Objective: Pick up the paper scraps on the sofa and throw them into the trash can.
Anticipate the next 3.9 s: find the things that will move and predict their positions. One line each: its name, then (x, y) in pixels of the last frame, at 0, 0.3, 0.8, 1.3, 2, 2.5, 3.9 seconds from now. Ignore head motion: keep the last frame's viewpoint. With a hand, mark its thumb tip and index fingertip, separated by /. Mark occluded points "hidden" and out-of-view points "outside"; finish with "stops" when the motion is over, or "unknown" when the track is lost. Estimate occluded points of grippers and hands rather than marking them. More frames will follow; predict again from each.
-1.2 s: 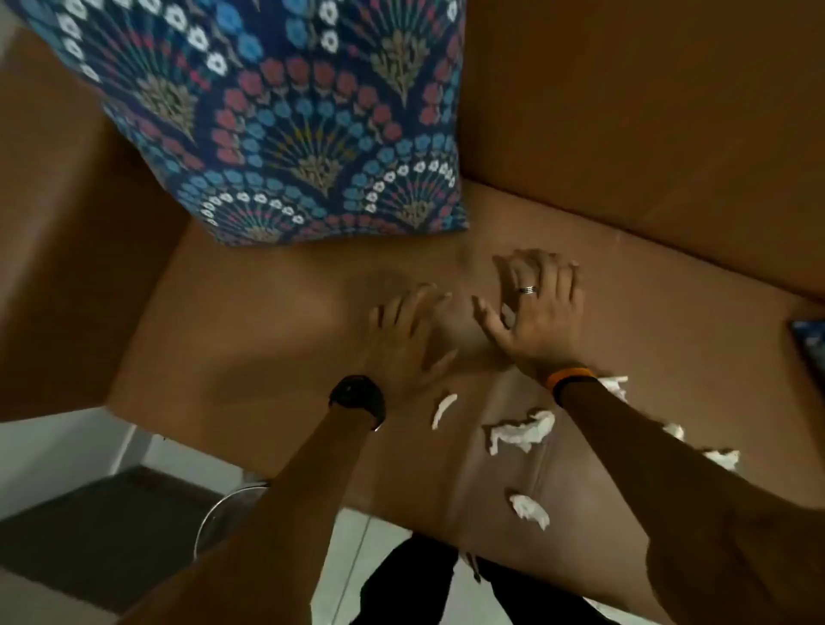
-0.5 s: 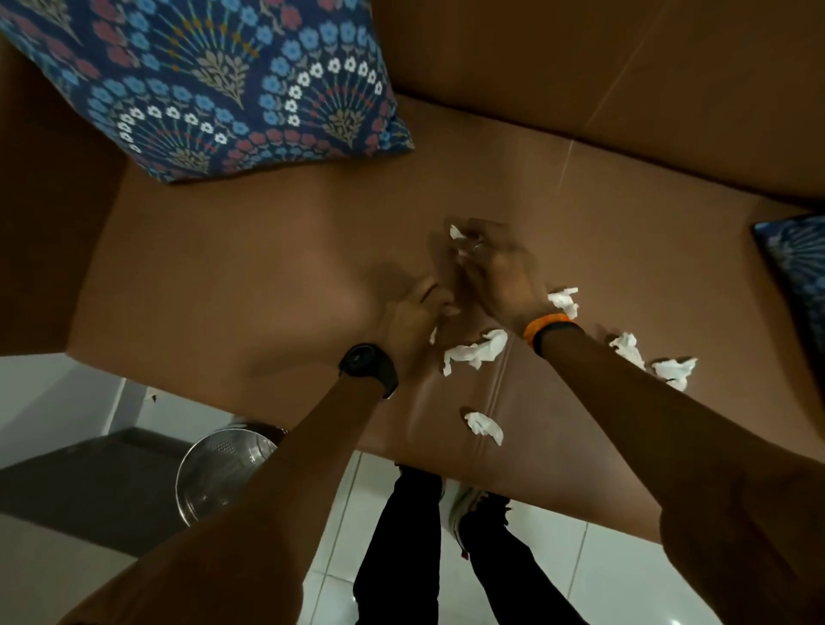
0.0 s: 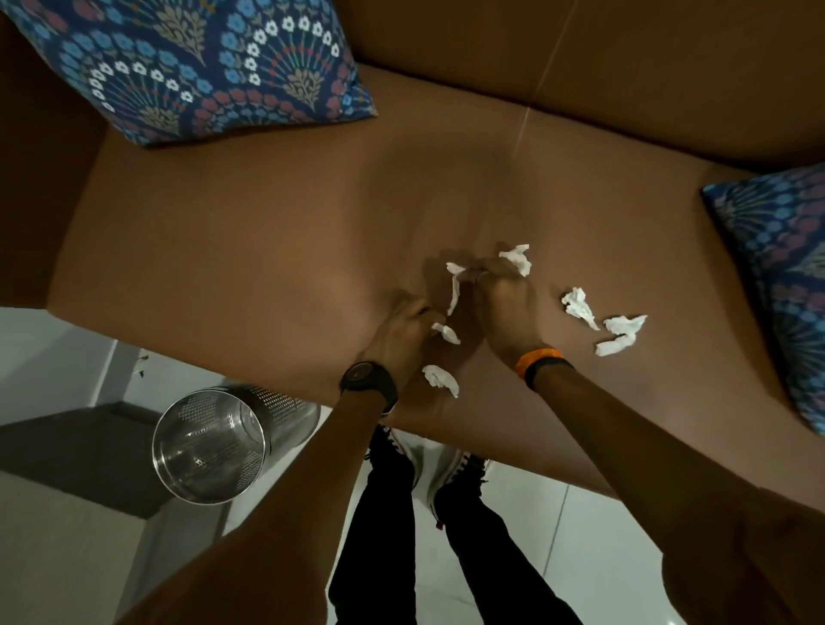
small white paper scrap: (455, 269) (388, 309) (214, 447) hidden hidden hidden hidden
long crumpled paper scrap: (446, 334) (377, 349) (226, 432) hidden hidden hidden hidden
white paper wad: (441, 379) (441, 379) (441, 379) (441, 379) (533, 320) (595, 324) hidden
curved crumpled paper scrap: (517, 259) (517, 259) (517, 259) (517, 259) (517, 259) (522, 299) (189, 443)
crumpled white paper scrap: (579, 307) (579, 307) (579, 307) (579, 307) (579, 307) (596, 321) (208, 435)
bent white paper scrap: (621, 334) (621, 334) (621, 334) (621, 334) (621, 334) (644, 327) (218, 429)
left hand: (426, 332)/(441, 325) (356, 355)/(367, 347) (219, 438)/(218, 420) (254, 416)/(251, 390) (483, 297)/(494, 296) (519, 301)/(526, 290) (185, 453)/(165, 432)
right hand: (489, 287)/(469, 275) (420, 327)/(398, 314) (231, 437)/(220, 430) (281, 400)/(269, 396) (558, 323)/(550, 327) (613, 342)/(607, 345) (190, 451)/(183, 433)

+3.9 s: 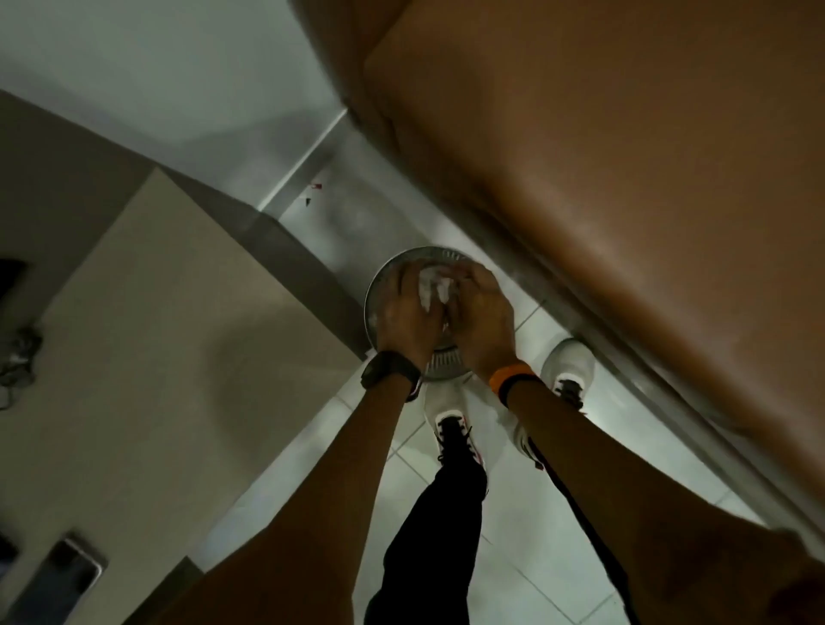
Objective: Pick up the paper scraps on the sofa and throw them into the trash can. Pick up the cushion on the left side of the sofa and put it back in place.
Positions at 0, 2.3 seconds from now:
left hand: (438, 295)/(421, 263) outside
right hand: (452, 295)/(448, 274) outside

